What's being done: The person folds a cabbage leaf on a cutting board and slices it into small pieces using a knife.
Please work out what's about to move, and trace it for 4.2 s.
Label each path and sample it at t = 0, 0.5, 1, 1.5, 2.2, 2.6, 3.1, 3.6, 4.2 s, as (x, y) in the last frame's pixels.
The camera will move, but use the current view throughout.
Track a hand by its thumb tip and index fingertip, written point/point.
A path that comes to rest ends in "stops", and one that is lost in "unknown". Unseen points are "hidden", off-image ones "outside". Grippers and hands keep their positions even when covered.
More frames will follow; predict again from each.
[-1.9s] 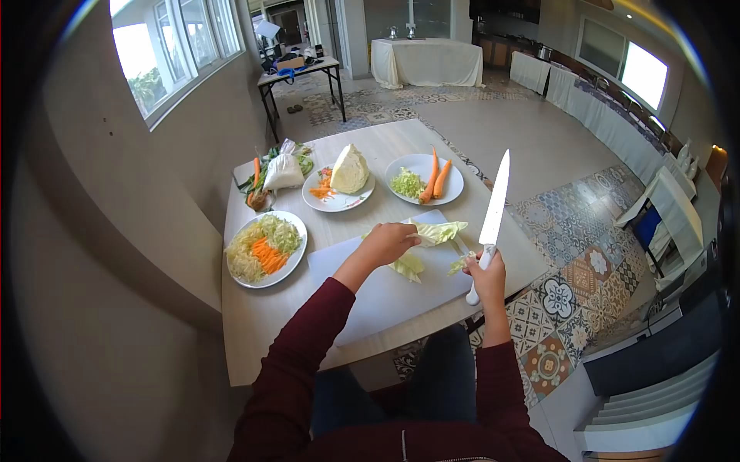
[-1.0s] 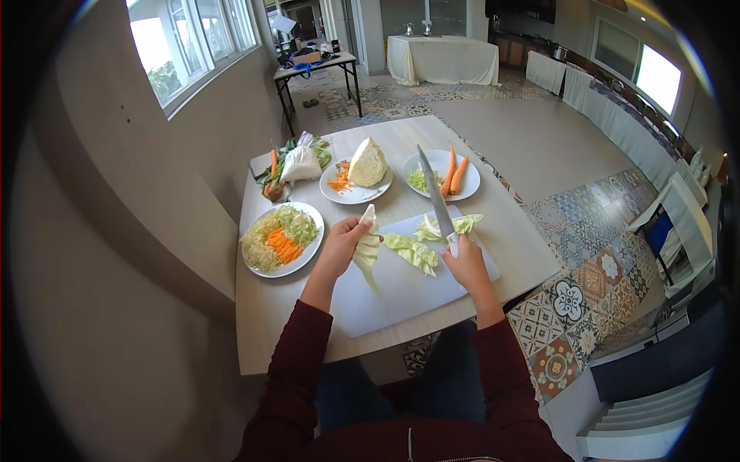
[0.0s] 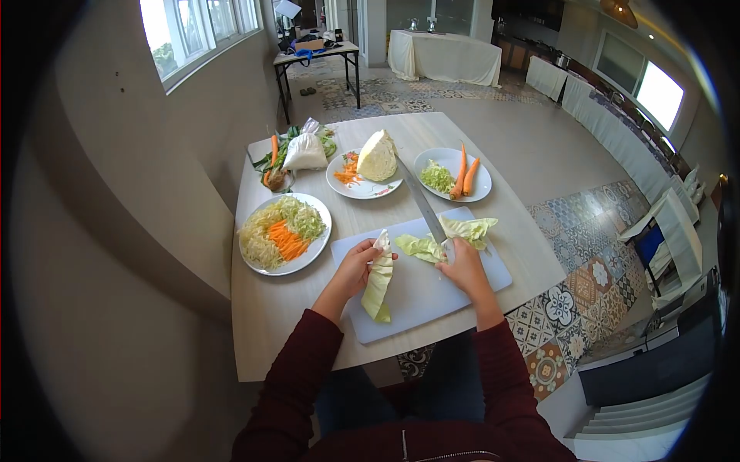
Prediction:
white-handled kitchen knife: (430, 217) (454, 198) (431, 231) (461, 226) (521, 198) (458, 181) (432, 218) (424, 211) (427, 245)
long pale green cabbage leaf: (377, 284) (379, 285) (401, 290) (401, 290) (401, 290) (407, 276) (361, 276) (362, 286) (377, 309)
cabbage leaf with white stem: (382, 247) (377, 245) (350, 255) (420, 264) (505, 256) (469, 223) hidden hidden hidden
narrow pointed cabbage strip: (416, 251) (416, 251) (416, 251) (416, 251) (416, 251) (416, 251) (416, 251) (418, 243) (416, 232)
left hand: (380, 246)/(385, 244) (375, 244)/(381, 241) (350, 232)/(360, 230) (400, 228)/(408, 221) (394, 275)/(379, 276) (404, 279)/(388, 270) (372, 251)/(375, 256) (363, 275)/(387, 270) (392, 293)/(409, 298)
right hand: (436, 262)/(449, 246) (449, 234)/(456, 230) (429, 263)/(433, 261) (450, 264)/(454, 264) (506, 236)/(513, 231) (474, 220)/(480, 205) (448, 262)/(460, 253) (438, 256)/(447, 244) (416, 293)/(424, 289)

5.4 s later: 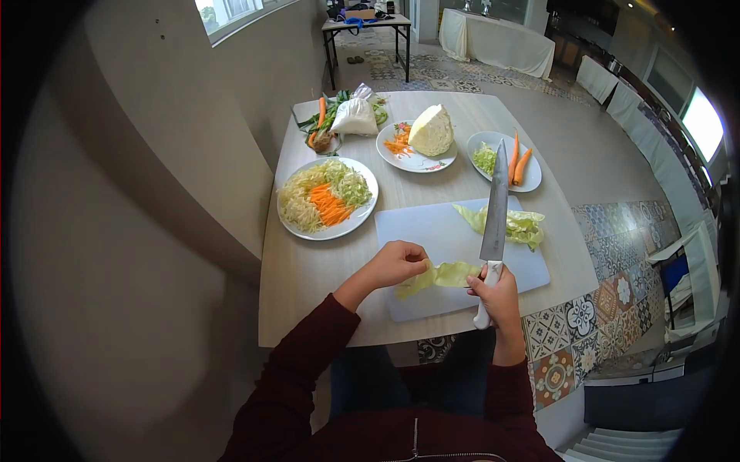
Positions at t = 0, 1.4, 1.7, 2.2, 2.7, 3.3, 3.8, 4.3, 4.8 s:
white-handled kitchen knife: (494, 234) (482, 237) (478, 236) (477, 236) (476, 237) (477, 237) (479, 202) (458, 243) (452, 230)
long pale green cabbage leaf: (437, 275) (443, 282) (446, 283) (445, 286) (447, 290) (449, 290) (459, 275) (453, 286) (450, 273)
left hand: (423, 263)/(425, 266) (404, 271)/(398, 255) (410, 282)/(403, 270) (394, 262)/(389, 267) (399, 263)/(393, 259) (412, 283)/(411, 270) (419, 271)/(415, 270) (434, 275)/(431, 274) (429, 268)/(423, 258)
right hand: (468, 277)/(481, 274) (459, 270)/(469, 270) (458, 272)/(469, 270) (457, 273)/(468, 270) (458, 273)/(468, 270) (458, 272)/(468, 270) (465, 241)/(474, 239) (441, 278)/(450, 281) (436, 272)/(447, 267)

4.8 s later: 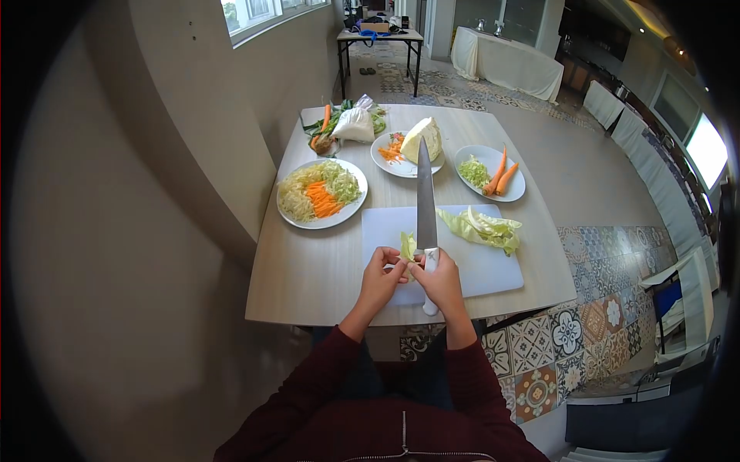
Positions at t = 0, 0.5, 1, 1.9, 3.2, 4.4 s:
white-handled kitchen knife: (427, 226) (432, 229) (444, 229) (454, 232) (443, 210) (472, 302)
long pale green cabbage leaf: (408, 249) (412, 256) (417, 260) (407, 267) (422, 255) (415, 256)
left hand: (404, 260)/(400, 252) (411, 259)/(413, 255) (410, 258)/(414, 253) (390, 252)/(390, 248) (418, 269)/(409, 248) (407, 271)/(404, 244)
right hand: (410, 263)/(420, 260) (415, 270)/(423, 267) (421, 264)/(430, 261) (434, 258)/(445, 259) (445, 246)/(456, 241) (474, 332)/(472, 334)

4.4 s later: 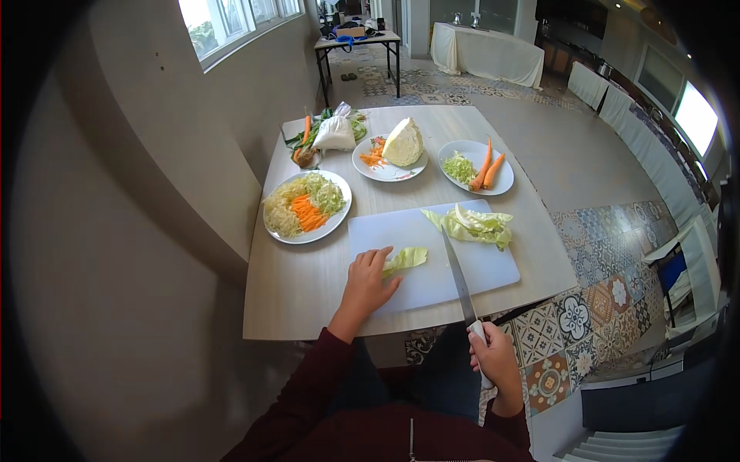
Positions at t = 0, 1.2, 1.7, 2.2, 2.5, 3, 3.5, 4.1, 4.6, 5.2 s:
white-handled kitchen knife: (466, 303) (446, 305) (438, 301) (434, 294) (428, 278) (439, 306) (431, 283) (435, 289) (432, 294) (429, 288)
left hand: (397, 278)/(391, 250) (409, 273)/(416, 260) (414, 274)/(419, 261) (414, 275)/(418, 260) (414, 275)/(417, 261) stops
right hand: (470, 334)/(469, 335) (455, 339)/(455, 311) (446, 337)/(445, 307) (439, 331)/(440, 301) (433, 315)/(434, 287) (449, 349)/(449, 318) (439, 316)/(438, 289) (445, 324)/(444, 295) (440, 332)/(441, 302) (436, 325)/(438, 294)

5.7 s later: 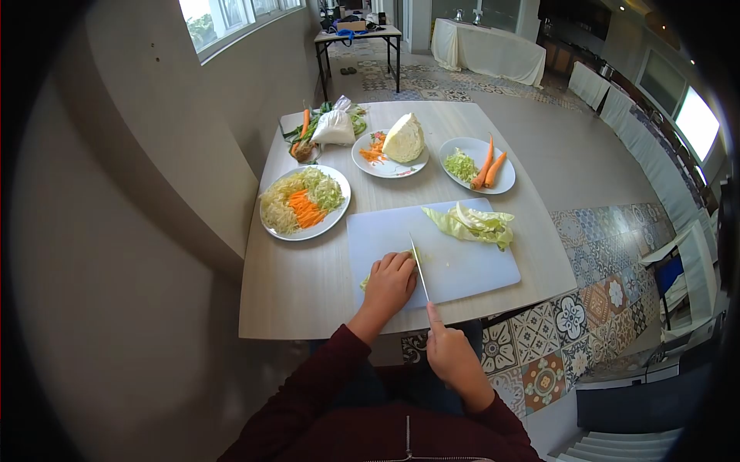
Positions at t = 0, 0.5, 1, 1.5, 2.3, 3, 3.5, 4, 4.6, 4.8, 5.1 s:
right hand: (431, 335)/(433, 304) (442, 347)/(445, 316) (449, 342)/(447, 313) (451, 343)/(449, 312) (444, 347)/(443, 316) (434, 326)/(434, 296) (442, 349)/(443, 319) (433, 333)/(435, 304) (441, 328)/(440, 301) stops

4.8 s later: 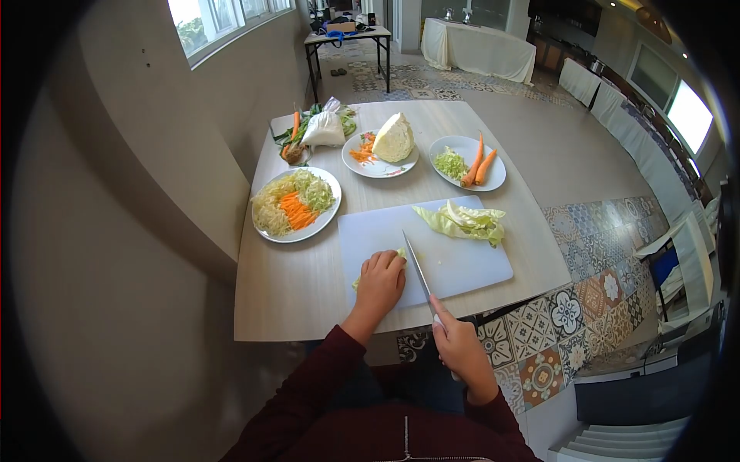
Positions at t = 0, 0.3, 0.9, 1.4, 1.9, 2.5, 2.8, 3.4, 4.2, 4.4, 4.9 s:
white-handled kitchen knife: (427, 290) (427, 290) (421, 295) (426, 292) (427, 297) (425, 303) (425, 303) (416, 280) (418, 286) (417, 285) (431, 297)
right hand: (436, 326)/(434, 298) (436, 327)/(435, 298) (431, 331)/(430, 301) (435, 329)/(435, 298) (436, 333)/(434, 303) (433, 342)/(434, 313) (432, 342)/(433, 313) (422, 315)/(423, 287) (425, 323)/(427, 294) (425, 320)/(426, 291) (441, 330)/(439, 304)

